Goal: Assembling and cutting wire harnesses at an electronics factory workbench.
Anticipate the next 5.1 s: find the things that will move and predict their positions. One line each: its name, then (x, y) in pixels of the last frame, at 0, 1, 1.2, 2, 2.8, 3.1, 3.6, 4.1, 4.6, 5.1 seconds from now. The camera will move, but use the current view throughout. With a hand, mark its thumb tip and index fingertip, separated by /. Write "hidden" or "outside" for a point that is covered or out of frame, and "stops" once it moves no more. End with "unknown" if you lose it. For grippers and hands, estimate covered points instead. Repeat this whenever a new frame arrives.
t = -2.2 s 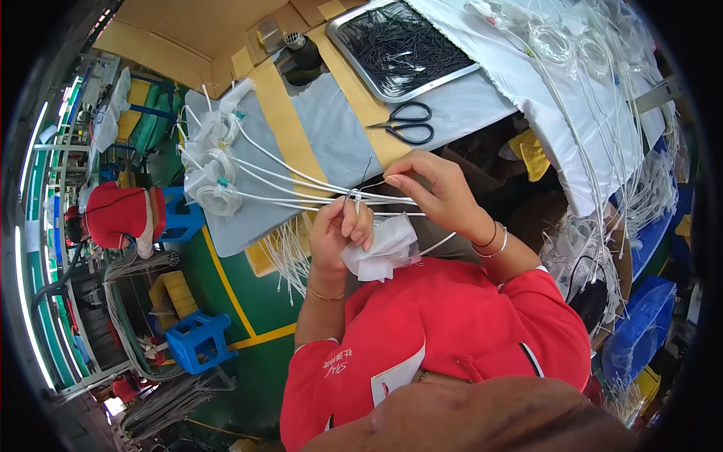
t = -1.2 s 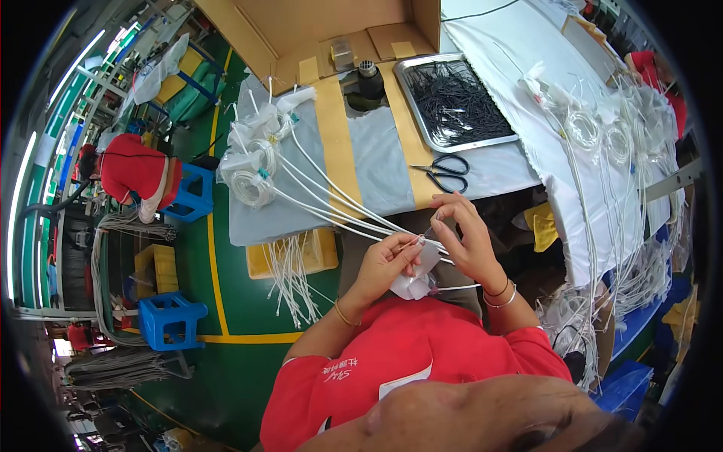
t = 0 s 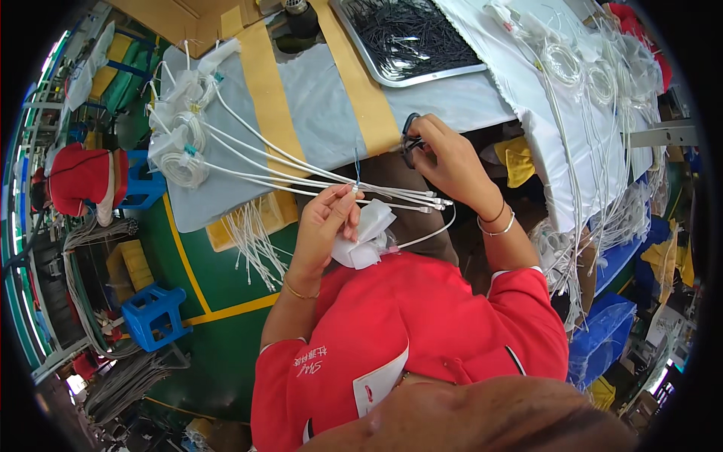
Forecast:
black-handled scissors: (410, 140) (401, 211) (401, 210) (411, 209) (429, 217) (439, 185) (398, 136) (381, 119) stops
bagged white cable coil: (364, 237) (370, 237) (370, 238) (372, 240) (367, 244) (361, 241) (341, 246) (333, 240) (198, 228) (186, 162)
right hand: (414, 159)/(411, 140) (405, 220)/(415, 197) (404, 219)/(415, 198) (417, 216)/(424, 197) (428, 233)/(445, 208) (438, 200)/(449, 177) (400, 150)/(408, 130) (391, 129)/(389, 110) (396, 121)/(393, 100) (396, 124)/(393, 108)

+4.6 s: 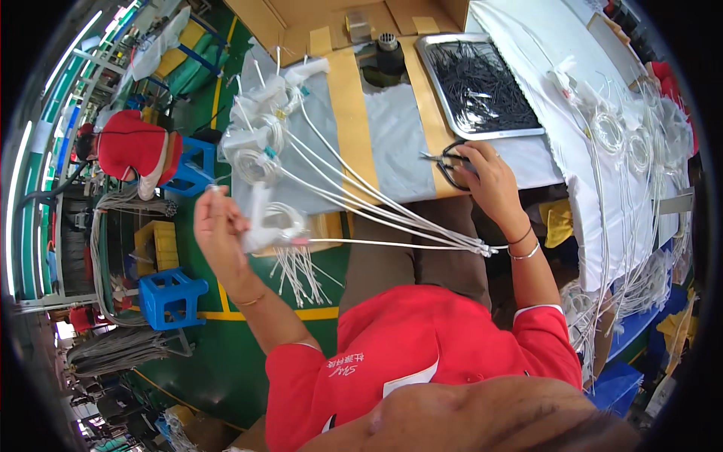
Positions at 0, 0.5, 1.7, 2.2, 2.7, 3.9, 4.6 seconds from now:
black-handled scissors: (451, 162) (450, 163) (462, 167) (462, 167) (462, 167) (448, 159) (471, 219)
bagged white cable coil: (275, 225) (262, 162) (246, 171) stops
bagged white cable coil: (567, 88) (567, 88) (574, 86) (588, 109) (431, 213) (396, 276) (410, 263)
left hand: (221, 193)/(229, 188) (232, 109)/(227, 108) (226, 177)/(224, 166) (317, 179)/(321, 157) (345, 181)/(364, 164) (396, 245)/(399, 232) (416, 244)/(423, 245)
right hand: (463, 170)/(464, 151) (462, 173)/(462, 157) (567, 103)/(573, 107) (565, 158)/(567, 151) (486, 258)/(492, 250) (461, 174)/(460, 163) (447, 220)/(440, 219)

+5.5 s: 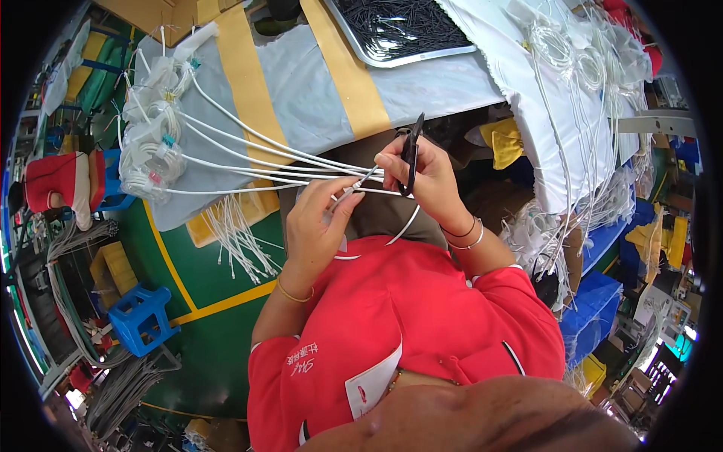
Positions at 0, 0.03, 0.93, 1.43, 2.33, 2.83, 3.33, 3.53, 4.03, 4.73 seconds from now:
black-handled scissors: (411, 156) (413, 157) (398, 211) (389, 205) (408, 171) (414, 169) (409, 165) (412, 164) (475, 132) (417, 95)
bagged white cable coil: (338, 237) (338, 237) (355, 241) (348, 238) (357, 247) (357, 240) (347, 240) (358, 230) (352, 231) (342, 230)
left hand: (351, 192)/(352, 177) (352, 193)/(352, 178) (352, 193)/(366, 206) (343, 190)/(357, 201) (357, 195)/(370, 208) (369, 196)/(377, 201) (362, 191)/(363, 186) (365, 193)/(374, 201) (369, 187)/(376, 186) (355, 185)/(358, 180)
right hand: (379, 160)/(382, 162) (379, 161)/(383, 163) (382, 222)/(387, 229) (376, 213)/(400, 199) (375, 185)/(367, 186) (379, 191)/(373, 183) (376, 180)/(371, 171) (383, 183)/(376, 173) (476, 141)/(477, 129) (421, 106)/(423, 80)

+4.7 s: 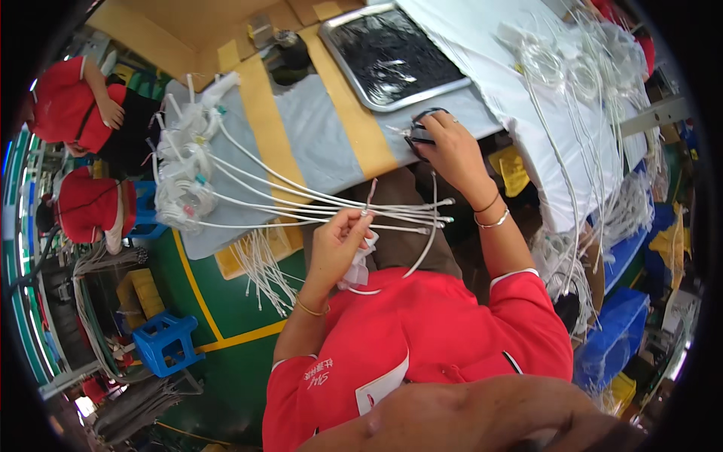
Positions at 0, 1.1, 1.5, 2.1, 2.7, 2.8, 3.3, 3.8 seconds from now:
left hand: (367, 221)/(371, 216) (362, 221)/(367, 216) (363, 222)/(367, 217) (365, 222)/(364, 216) (358, 217)/(361, 208) (357, 213)/(361, 204) (351, 207)/(357, 203) (339, 208)/(334, 207)
right hand: (424, 144)/(422, 119) (376, 195)/(365, 188) (381, 199)/(374, 195) (376, 203)/(376, 200) (375, 212)/(374, 208) (374, 214)/(373, 210) (375, 212)/(373, 211) (370, 175)/(369, 178)

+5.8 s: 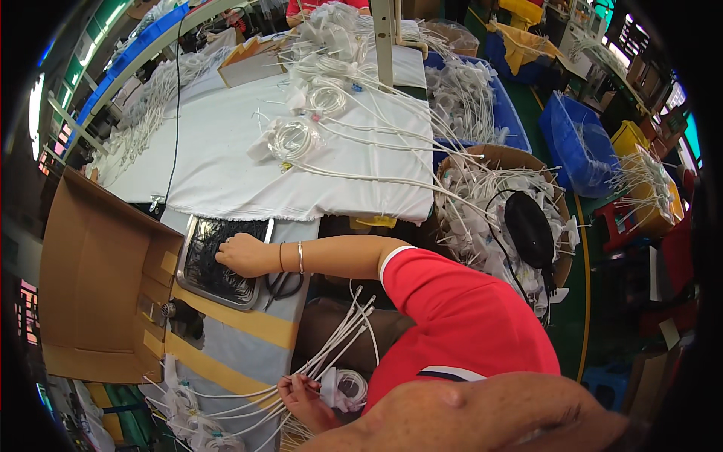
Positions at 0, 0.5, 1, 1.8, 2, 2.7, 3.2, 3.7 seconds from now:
left hand: (293, 378)/(293, 380) (289, 380)/(288, 378) (288, 382)/(285, 374) (295, 379)/(292, 374) (302, 370)/(298, 366) stops
right hand: (231, 265)/(230, 261) (243, 289)/(246, 286) (306, 369)/(305, 363) (306, 375)/(302, 359) (307, 368)/(295, 353) (308, 359)/(304, 357) stops

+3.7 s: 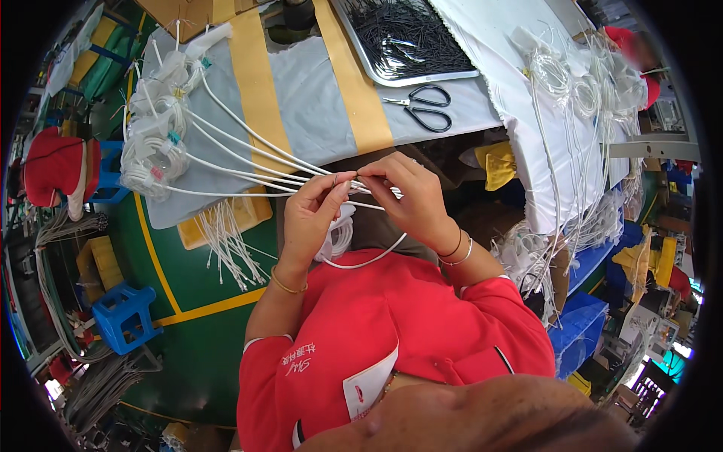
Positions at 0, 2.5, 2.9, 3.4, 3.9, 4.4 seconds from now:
small black sleeve tube: (356, 175) hidden (355, 176) (358, 178) (340, 186) (323, 194)

